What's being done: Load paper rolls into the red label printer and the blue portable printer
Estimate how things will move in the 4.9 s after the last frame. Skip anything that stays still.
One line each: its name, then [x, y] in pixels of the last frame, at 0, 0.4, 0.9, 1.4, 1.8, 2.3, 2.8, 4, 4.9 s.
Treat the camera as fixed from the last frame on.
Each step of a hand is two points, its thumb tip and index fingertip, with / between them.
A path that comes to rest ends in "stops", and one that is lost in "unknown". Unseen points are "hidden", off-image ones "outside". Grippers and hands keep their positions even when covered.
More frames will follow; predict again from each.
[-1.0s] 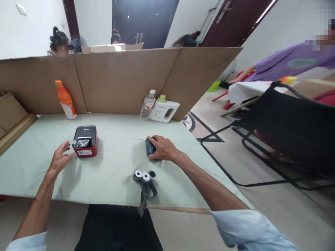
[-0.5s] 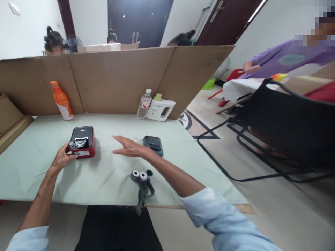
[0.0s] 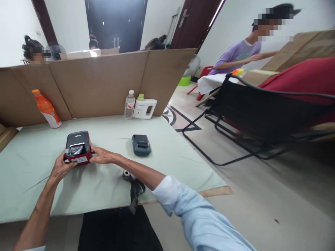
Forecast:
red and black label printer: [78, 149] [108, 145] [109, 146] [110, 147] [111, 147] [111, 146] [110, 147] [117, 143] [117, 143]
paper roll with a loose black strip: hidden hidden hidden hidden hidden hidden [109, 148] [107, 139] [143, 153]
left hand: [79, 161]/[74, 149] [106, 158]/[101, 143] [107, 159]/[102, 146] [103, 158]/[101, 148] [103, 158]/[102, 149] [103, 157]/[102, 149] [102, 157]/[101, 149] [106, 140]/[107, 137] [144, 154]/[148, 155]

